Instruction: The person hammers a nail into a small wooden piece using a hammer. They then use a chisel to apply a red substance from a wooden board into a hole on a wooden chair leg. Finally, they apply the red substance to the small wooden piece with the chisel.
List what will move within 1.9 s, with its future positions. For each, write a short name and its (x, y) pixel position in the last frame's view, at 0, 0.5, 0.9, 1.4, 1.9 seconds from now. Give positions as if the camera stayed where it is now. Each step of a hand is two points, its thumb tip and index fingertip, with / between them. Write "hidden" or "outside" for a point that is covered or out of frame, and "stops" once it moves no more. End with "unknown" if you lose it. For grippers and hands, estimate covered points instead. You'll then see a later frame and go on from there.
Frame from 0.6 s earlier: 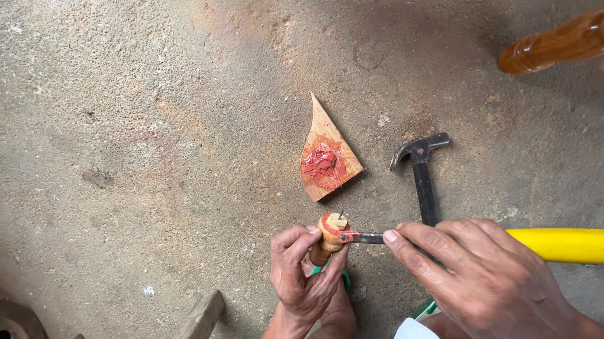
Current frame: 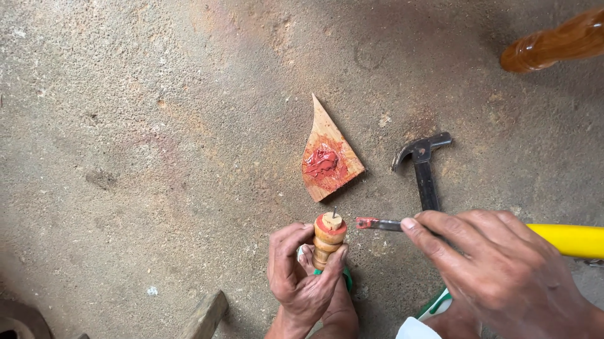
small turned wooden piece with nail: (327, 238) (325, 237) (318, 233) (303, 235) (307, 227)
chisel with yellow handle: (396, 226) (372, 237) (404, 217) (397, 200) (398, 199)
left hand: (345, 248)/(310, 227) (342, 242)/(313, 230) (329, 243)/(302, 223) (278, 236)/(302, 214) (289, 231)/(307, 208)
right hand: (439, 273)/(413, 225) (413, 297)/(390, 233) (440, 254)/(419, 216) (408, 213)/(404, 197) (408, 214)/(403, 196)

